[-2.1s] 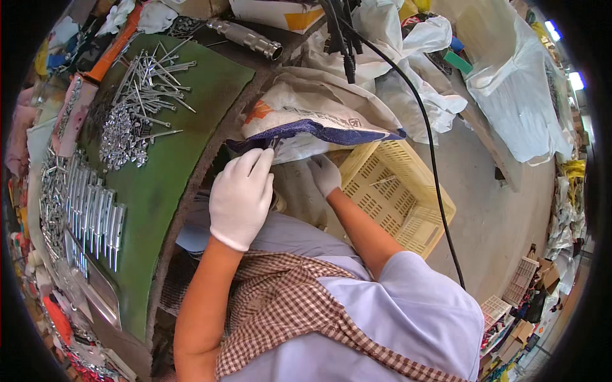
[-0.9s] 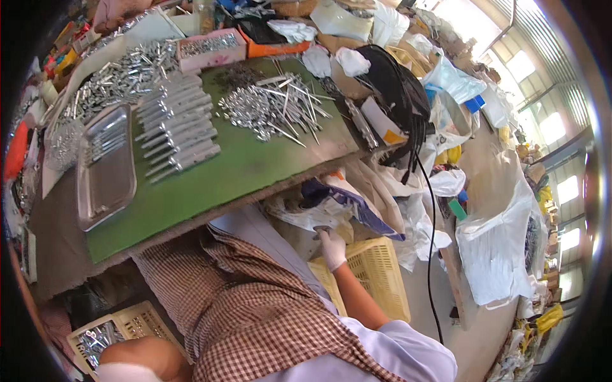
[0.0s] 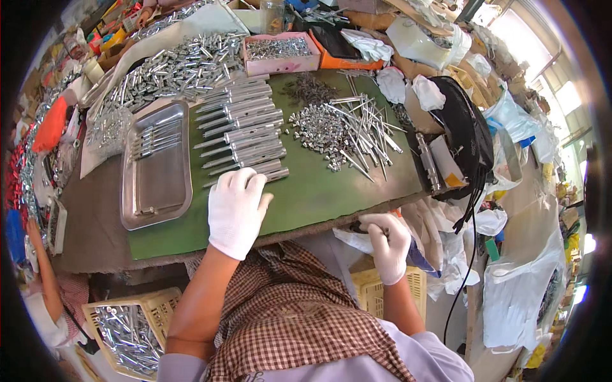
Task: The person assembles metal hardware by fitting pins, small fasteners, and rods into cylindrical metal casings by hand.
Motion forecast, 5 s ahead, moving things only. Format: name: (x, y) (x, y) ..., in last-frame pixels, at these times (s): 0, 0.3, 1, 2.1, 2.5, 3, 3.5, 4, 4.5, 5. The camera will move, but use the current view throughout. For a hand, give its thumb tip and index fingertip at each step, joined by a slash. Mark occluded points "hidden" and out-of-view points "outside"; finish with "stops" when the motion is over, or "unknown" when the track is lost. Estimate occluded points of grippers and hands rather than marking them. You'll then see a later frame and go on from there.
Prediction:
steel cylindrical casing with rod: (265, 177) (268, 181) (288, 211) (286, 217) (286, 219) (286, 216) (285, 216) (284, 215) (287, 214) (288, 210)
small dark metal hand tool: (381, 230) (361, 213) (336, 201) (353, 166) (334, 208) (355, 171) (339, 202) (338, 203) (356, 170) (362, 174)
left hand: (267, 195)/(263, 184) (269, 188)/(266, 177) (286, 221)/(297, 192) (300, 216)/(306, 206) (304, 213)/(307, 203) (305, 213)/(309, 201) (306, 212)/(309, 202) (306, 215)/(313, 200) (303, 215)/(313, 199) (307, 212)/(303, 198)
right hand: (374, 227)/(366, 220) (349, 215)/(339, 202) (318, 202)/(319, 212) (349, 166)/(343, 157) (333, 207)/(326, 197) (343, 173)/(346, 167) (329, 204)/(331, 199) (328, 206)/(336, 201) (370, 152)/(347, 178) (373, 161)/(355, 184)

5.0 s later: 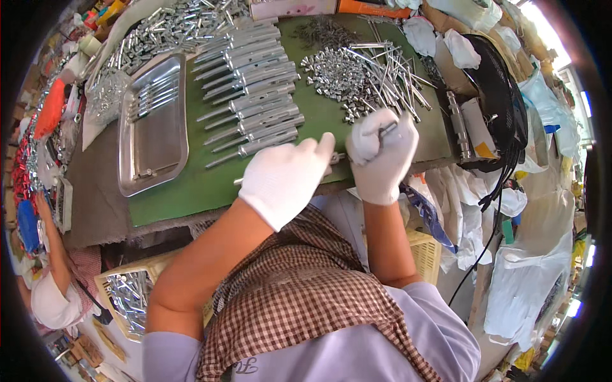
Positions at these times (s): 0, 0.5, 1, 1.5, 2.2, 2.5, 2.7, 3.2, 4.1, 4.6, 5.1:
steel cylindrical casing with rod: (298, 167) (416, 272) hidden hidden hidden hidden hidden hidden hidden hidden hidden
steel cylindrical casing with rod: (258, 146) (274, 139) (270, 143) (301, 173) (295, 180) stops
small dark metal hand tool: (387, 130) (376, 140) (365, 150) (355, 160) (396, 100) (398, 101) (394, 101) (384, 113) (356, 166) (369, 124) (351, 164)
left hand: (321, 170)/(317, 152) (283, 155)/(276, 130) (275, 155)/(269, 140) (306, 181)/(314, 158) (312, 177)/(323, 166) (314, 176)/(325, 165) (315, 176)/(326, 165) (316, 176)/(325, 165) (318, 177)/(326, 160) stops
right hand: (400, 116)/(378, 141) (434, 251)/(431, 251) (379, 187)/(358, 165) (342, 159)/(333, 172) (391, 101)/(392, 94) (395, 101)/(397, 95) (390, 103)/(395, 101) (388, 117)/(393, 112) (342, 167)/(347, 160) (358, 129)/(366, 125) (345, 165)/(348, 159)

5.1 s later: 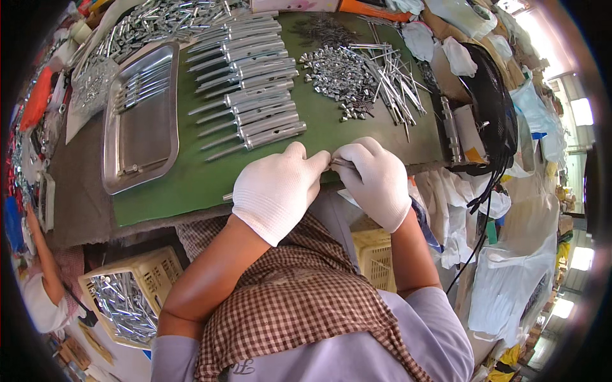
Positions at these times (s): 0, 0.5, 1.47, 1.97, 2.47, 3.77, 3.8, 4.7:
steel cylindrical casing with rod: (289, 177) (289, 174) (362, 189) hidden hidden hidden hidden hidden
steel cylindrical casing with rod: (265, 139) (265, 139) (265, 139) (276, 137) (296, 168) (342, 152) (336, 152) (292, 144)
small dark metal hand tool: (345, 164) hidden hidden hidden (342, 158) (372, 149) (372, 147) (397, 141)
left hand: (313, 175)/(321, 159) (316, 173)/(322, 159) (339, 190)/(343, 150) (276, 147)/(272, 130) (306, 184)/(309, 152) (331, 188)/(326, 144) (328, 183)/(327, 149) (299, 166)/(301, 125)
right hand: (339, 164)/(342, 159) (359, 131)/(353, 132) (384, 186)/(381, 178) (409, 215)/(396, 203) (334, 157)/(321, 167) (330, 168)/(338, 130) (332, 165)/(337, 124) (360, 137)/(368, 131)

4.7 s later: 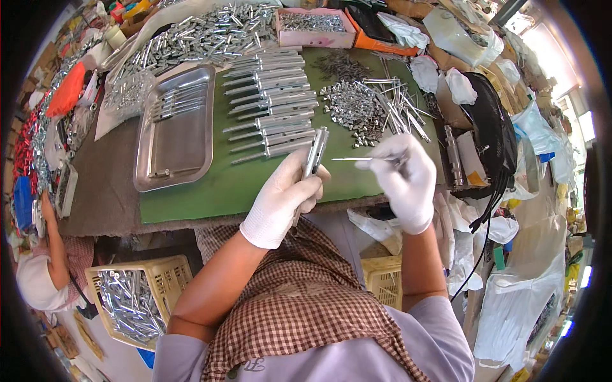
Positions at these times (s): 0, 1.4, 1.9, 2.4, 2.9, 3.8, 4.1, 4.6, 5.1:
steel cylindrical casing with rod: (312, 164) (289, 158) (329, 172) (365, 170) hidden hidden hidden hidden hidden
steel cylindrical casing with rod: (279, 150) (279, 150) (279, 150) (279, 150) (284, 168) (300, 193) (296, 194) stops
small dark metal hand tool: (400, 164) (390, 169) (356, 170) (405, 173) (369, 173) (380, 162) (368, 113) (362, 105) (376, 106)
left hand: (317, 183)/(320, 150) (294, 170)/(269, 132) (330, 198)/(323, 174) (318, 185)/(311, 141) (290, 179)/(290, 160) (309, 196)/(320, 183) (314, 193)/(320, 183) (315, 190)/(320, 181) (317, 189)/(321, 181)
right hand: (369, 161)/(375, 155) (372, 157)/(374, 154) (325, 178)/(327, 166) (359, 176)/(367, 152) (359, 177)/(347, 166) (367, 159)/(366, 160) (364, 118)/(373, 114) (362, 112)/(364, 107) (365, 111)/(369, 104)

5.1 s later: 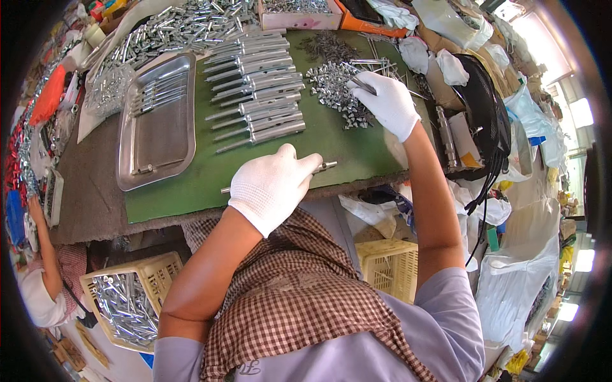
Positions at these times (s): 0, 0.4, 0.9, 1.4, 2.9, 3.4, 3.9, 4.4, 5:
steel cylindrical casing with rod: (285, 176) (286, 176) (285, 178) (286, 176) (288, 175) (363, 196) hidden hidden hidden
steel cylindrical casing with rod: (269, 134) (269, 134) (269, 134) (269, 134) (269, 134) (269, 134) (282, 146) (304, 172) (305, 166)
small dark metal hand tool: (363, 86) (339, 165) (362, 131) (339, 145) (364, 146) (362, 150) (360, 154) (358, 157) (354, 156)
left hand: (306, 174)/(310, 165) (307, 175)/(312, 164) (303, 175)/(309, 167) (309, 175)/(313, 164) (311, 176)/(304, 168) (348, 204)/(349, 160) (283, 149)/(278, 135) (306, 184)/(306, 161) (300, 174)/(316, 156)
right hand: (352, 91)/(357, 84) (337, 178)/(332, 166) (354, 129)/(356, 126) (339, 145)/(335, 140) (375, 123)/(358, 158) (370, 190)/(370, 181) (404, 233)/(393, 223) (346, 156)/(327, 159) (337, 162)/(334, 161)

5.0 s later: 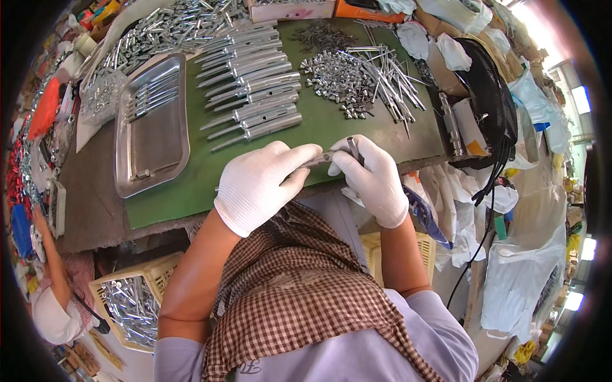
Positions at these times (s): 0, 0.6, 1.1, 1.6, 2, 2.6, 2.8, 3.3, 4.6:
steel cylindrical casing with rod: (302, 163) (286, 176) (286, 175) (283, 178) (286, 177) (286, 177) (286, 177) (286, 178) (288, 170)
small dark metal hand tool: (355, 150) (352, 75) (347, 76) (341, 166) (373, 119) (377, 109) (366, 116) (339, 162) (380, 145)
left hand: (299, 171)/(314, 152) (305, 174)/(312, 164) (306, 173)/(312, 164) (307, 173)/(312, 163) (306, 174)/(312, 163) (307, 171)/(313, 162) (308, 173)/(312, 163) (307, 173)/(314, 161) (313, 170)/(314, 138)
right hand: (337, 157)/(334, 156) (349, 77)/(350, 71) (348, 80)/(349, 75) (335, 165)/(334, 157) (366, 120)/(369, 114) (362, 113)/(370, 105) (354, 119)/(365, 114) (337, 164)/(339, 155) (386, 121)/(363, 132)

